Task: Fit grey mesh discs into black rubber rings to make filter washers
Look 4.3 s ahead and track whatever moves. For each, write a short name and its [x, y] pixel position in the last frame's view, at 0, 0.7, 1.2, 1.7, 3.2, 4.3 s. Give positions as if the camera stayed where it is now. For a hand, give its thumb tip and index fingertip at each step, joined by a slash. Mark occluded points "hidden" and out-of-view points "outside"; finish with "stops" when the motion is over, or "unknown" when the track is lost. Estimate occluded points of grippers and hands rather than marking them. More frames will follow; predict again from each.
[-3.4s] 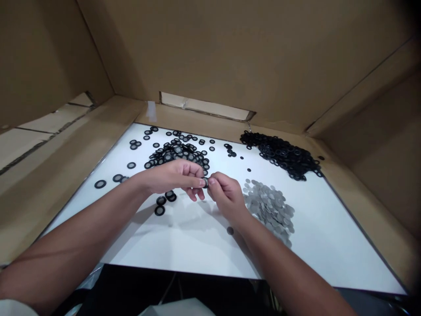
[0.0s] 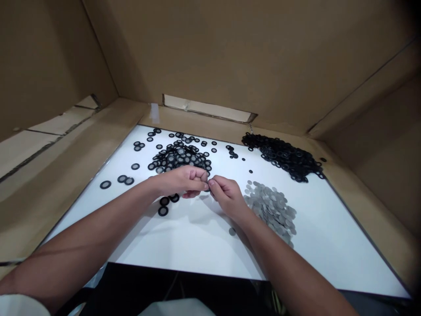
black rubber ring with mesh disc: [207, 186] [210, 178] [210, 178] [212, 181] [212, 179] hidden
left hand: [211, 187]/[200, 187] [211, 180]/[207, 182] [212, 179]/[203, 182] [215, 180]/[205, 184] [212, 179]/[205, 181] [201, 158]/[204, 160]
right hand: [210, 181]/[217, 195] [211, 186]/[206, 175] [212, 183]/[209, 175] [214, 178]/[222, 193] [209, 185]/[209, 176] [235, 163]/[237, 162]

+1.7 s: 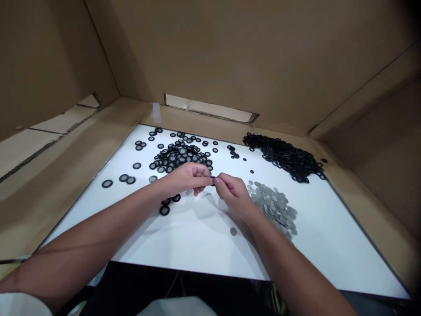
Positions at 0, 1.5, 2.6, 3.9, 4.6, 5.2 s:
grey mesh disc: [234, 231] [234, 231] [234, 231] [234, 231] [236, 216] [214, 173]
left hand: [216, 181]/[207, 185] [213, 179]/[206, 182] [203, 158]/[206, 160] [216, 178]/[213, 184] [218, 181]/[212, 182] [215, 176]/[210, 176]
right hand: [216, 178]/[223, 193] [210, 186]/[211, 177] [237, 164]/[238, 162] [235, 219]/[231, 214] [240, 222]/[233, 221] [216, 174]/[215, 177]

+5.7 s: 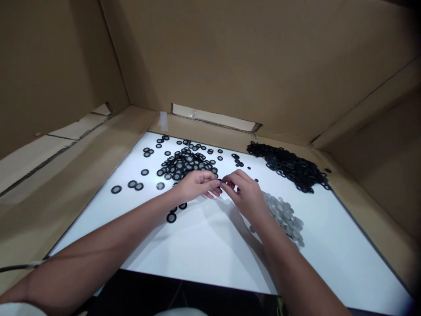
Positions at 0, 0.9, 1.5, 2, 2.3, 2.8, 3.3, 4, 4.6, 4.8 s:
left hand: [224, 182]/[219, 187] [226, 184]/[221, 186] [225, 183]/[218, 185] [223, 191]/[218, 192] [222, 189]/[216, 191] [225, 183]/[222, 187] [222, 189]/[217, 192] [224, 184]/[220, 189] [223, 190]/[218, 192] [222, 185]/[220, 188]
right hand: [223, 183]/[223, 185] [225, 180]/[229, 193] stops

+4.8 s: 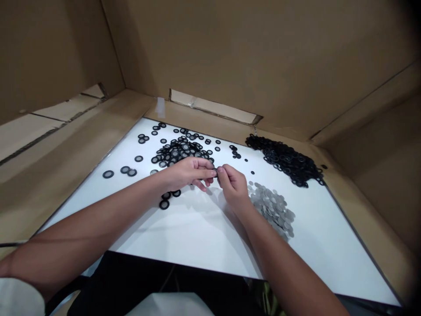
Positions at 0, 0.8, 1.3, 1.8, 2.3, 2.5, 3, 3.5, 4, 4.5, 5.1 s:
black rubber ring: [216, 172] [210, 179] [216, 176] [215, 175] [212, 178] [214, 175] [217, 177] [213, 171] stops
grey mesh disc: [216, 172] [210, 179] [216, 176] [215, 175] [212, 178] [214, 175] [217, 177] [213, 171] stops
left hand: [217, 173]/[214, 176] [213, 182]/[205, 183] [218, 176]/[213, 180] [219, 176]/[208, 180] [214, 182]/[208, 182] [217, 178]/[209, 180] [217, 177]/[210, 180] [215, 172]/[207, 176] [216, 174]/[206, 178] [215, 176]/[213, 179] [215, 176]/[207, 180]
right hand: [219, 168]/[223, 183] [213, 174]/[221, 187] [219, 169]/[221, 183] [218, 170]/[221, 184] [213, 173]/[220, 185] [216, 171]/[222, 184] [217, 169]/[222, 185] [213, 178]/[209, 169] [209, 181]/[212, 172] [210, 181]/[210, 173] [209, 185]/[210, 169]

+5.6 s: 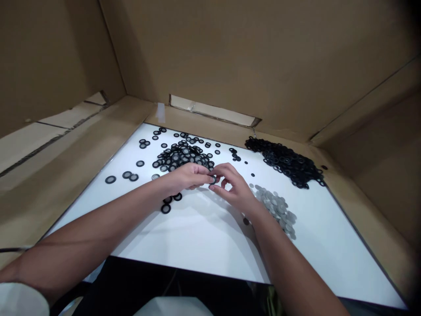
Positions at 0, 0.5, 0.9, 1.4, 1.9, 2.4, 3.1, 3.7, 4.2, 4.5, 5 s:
black rubber ring: hidden hidden hidden hidden [255, 162] [219, 181] [216, 178] [211, 179] [217, 179] stops
grey mesh disc: [247, 221] [247, 221] [247, 221] [247, 221] [247, 221] hidden hidden [215, 181] [217, 179] stops
left hand: [216, 180]/[207, 184] [198, 149]/[197, 144] [205, 166]/[208, 167] [209, 195]/[214, 201] [213, 189]/[219, 190] [220, 184]/[220, 193] [221, 186]/[220, 183] [220, 187]/[216, 185] [221, 184]/[221, 189] [221, 181]/[221, 187] [223, 182]/[215, 186]
right hand: [209, 186]/[209, 175] [207, 186]/[213, 175] [261, 154]/[261, 154] [270, 161]/[269, 158] [256, 160]/[256, 160] [242, 213]/[237, 202] [255, 272]/[247, 270] [217, 180]/[217, 182] [221, 181]/[220, 182] [220, 180]/[222, 181] [220, 179]/[228, 193]

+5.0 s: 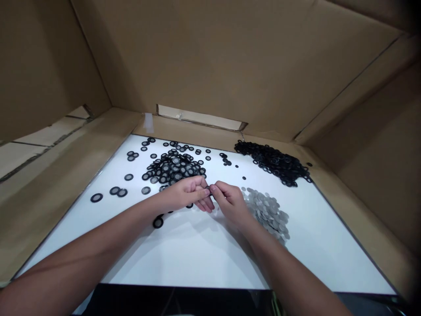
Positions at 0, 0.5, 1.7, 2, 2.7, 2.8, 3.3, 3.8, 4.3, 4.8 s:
left hand: [215, 190]/[207, 195] [211, 202]/[204, 204] [215, 194]/[207, 198] [212, 195]/[207, 197] [215, 194]/[210, 198] [214, 194]/[210, 197] [211, 199]/[207, 200] [214, 190]/[210, 196] [209, 200]/[203, 202] [210, 195]/[207, 199]
right hand: [212, 187]/[221, 201] [208, 196]/[217, 208] [211, 189]/[219, 201] [211, 188]/[219, 201] [213, 186]/[221, 199] [213, 186]/[223, 200] [211, 190]/[220, 202] [212, 187]/[215, 199] [209, 195]/[215, 205] [210, 190]/[216, 203]

